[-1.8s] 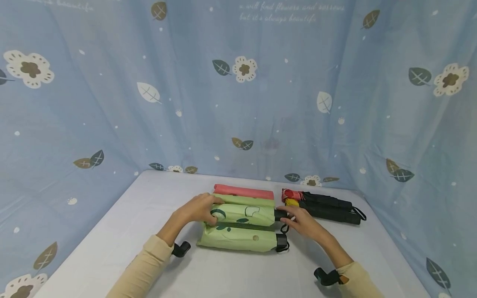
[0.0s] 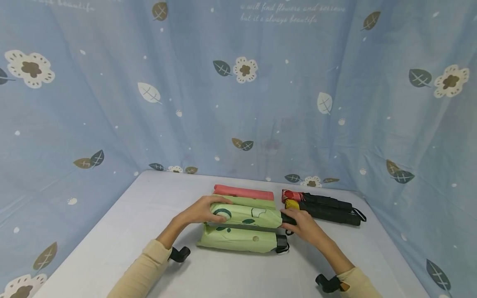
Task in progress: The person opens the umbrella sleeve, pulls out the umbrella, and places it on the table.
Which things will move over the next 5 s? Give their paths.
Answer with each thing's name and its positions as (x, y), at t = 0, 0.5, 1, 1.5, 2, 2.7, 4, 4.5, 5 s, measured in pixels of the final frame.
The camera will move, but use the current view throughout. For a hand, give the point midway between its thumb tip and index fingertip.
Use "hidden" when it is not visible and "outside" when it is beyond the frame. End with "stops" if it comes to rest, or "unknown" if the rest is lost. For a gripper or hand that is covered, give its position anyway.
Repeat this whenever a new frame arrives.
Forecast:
black and yellow folded umbrella: (288, 219) (290, 217) (289, 219) (292, 214) (294, 214) (299, 215) (312, 221) (319, 222) (324, 222)
left hand: (228, 215) (226, 212) (227, 214) (229, 214) (228, 214) (220, 213) stops
right hand: (279, 220) (283, 220) (282, 221) (288, 217) (295, 217) (308, 218) (335, 228) (347, 230) (350, 229)

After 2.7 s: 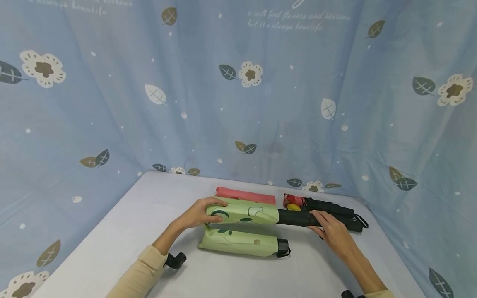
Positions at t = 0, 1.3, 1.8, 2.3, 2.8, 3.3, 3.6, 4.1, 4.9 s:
green patterned umbrella sleeve: (243, 213) (244, 216) (244, 218) (246, 222) stops
black and yellow folded umbrella: (302, 219) (315, 224) (321, 226) (327, 226) stops
left hand: (223, 215) (223, 216) (221, 215) (219, 214) (214, 214) (213, 215) (215, 221) (218, 231) (218, 238)
right hand: (310, 222) (338, 232) (349, 235) (352, 235) (350, 236) (351, 237) (351, 234) (330, 232) (304, 239)

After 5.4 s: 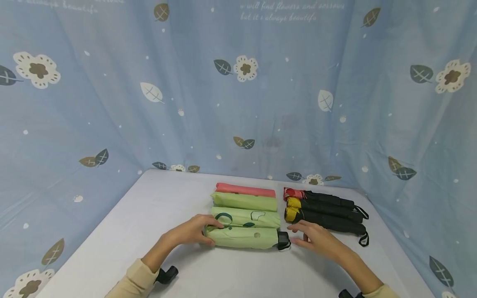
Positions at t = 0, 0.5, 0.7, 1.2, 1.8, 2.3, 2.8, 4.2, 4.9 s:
green patterned umbrella sleeve: (241, 238) (241, 239) (242, 240) (243, 240) (242, 225) (244, 224) (244, 224) (243, 227) (243, 228)
black and pink folded umbrella: (283, 240) (284, 240) (284, 243) (284, 242) (287, 228) (290, 225) (291, 229) (293, 233) (297, 234)
left hand: (217, 239) (217, 241) (217, 242) (217, 239) (218, 228) (221, 226) (220, 223) (220, 227) (219, 229)
right hand: (289, 238) (283, 243) (282, 245) (280, 245) (284, 234) (283, 230) (279, 234) (285, 236) (294, 237)

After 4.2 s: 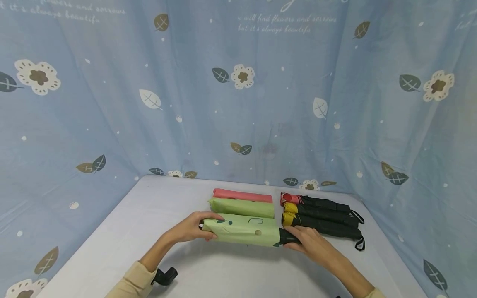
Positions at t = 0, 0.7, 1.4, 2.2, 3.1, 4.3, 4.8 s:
green patterned umbrella sleeve: (241, 232) (241, 233) (243, 237) (248, 239) (244, 235) stops
black and pink folded umbrella: (290, 238) (294, 239) (301, 241) (309, 242) (319, 242) (327, 243) (327, 243)
right hand: (283, 240) (292, 241) (303, 244) (313, 247) (340, 249) (354, 252) (354, 252)

